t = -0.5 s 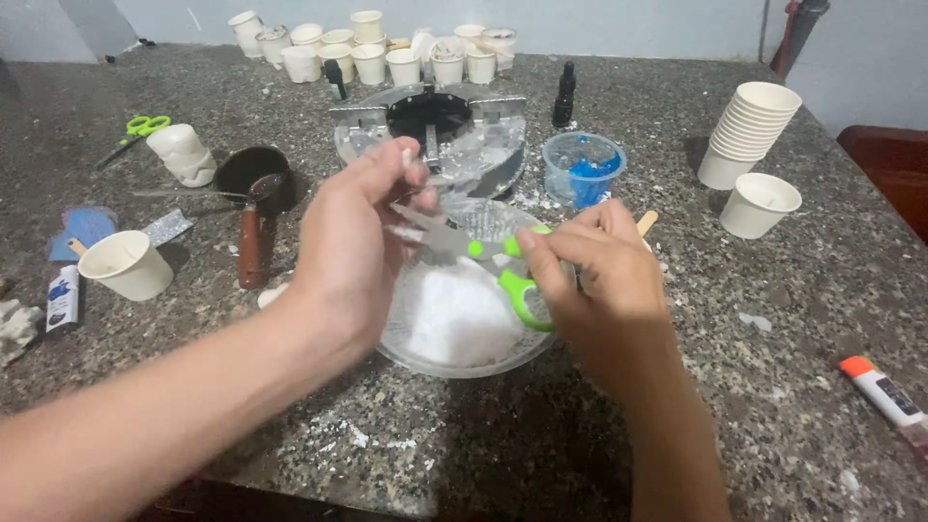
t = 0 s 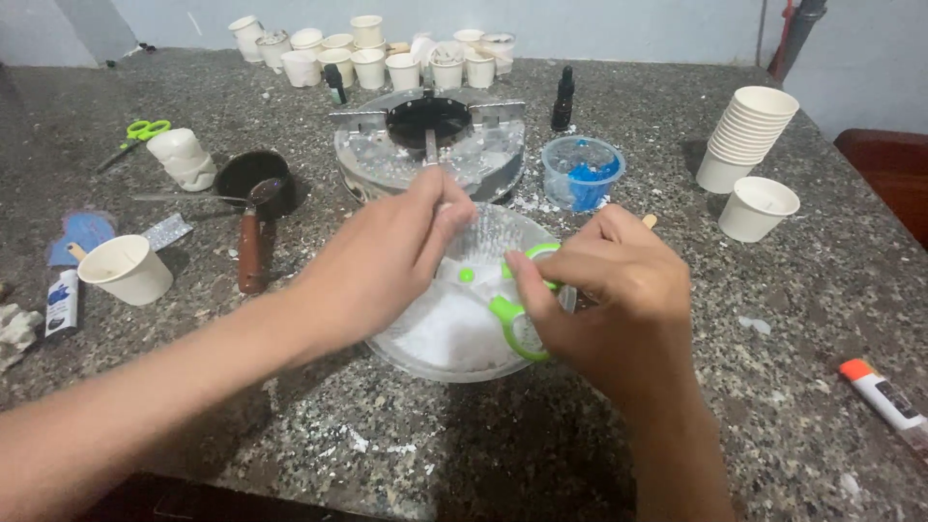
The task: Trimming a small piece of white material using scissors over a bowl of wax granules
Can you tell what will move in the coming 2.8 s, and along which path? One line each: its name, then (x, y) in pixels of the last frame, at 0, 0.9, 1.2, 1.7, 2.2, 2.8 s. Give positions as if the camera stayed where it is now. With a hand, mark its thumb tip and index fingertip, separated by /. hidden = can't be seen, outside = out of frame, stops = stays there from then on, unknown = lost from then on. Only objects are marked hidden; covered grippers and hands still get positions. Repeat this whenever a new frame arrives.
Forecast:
green-handled scissors: (483, 280) (466, 229) (446, 183) (480, 191) (506, 197) (591, 179)
left hand: (464, 215)/(458, 230) (440, 167)/(458, 182) (404, 144)/(429, 143) (449, 173)/(475, 171) (471, 213)/(493, 204) (478, 261)/(505, 263)
right hand: (512, 248)/(527, 280) (525, 222)/(532, 198) (531, 221)/(529, 146) (549, 166)/(554, 119) (564, 140)/(543, 132) (662, 144)/(687, 87)

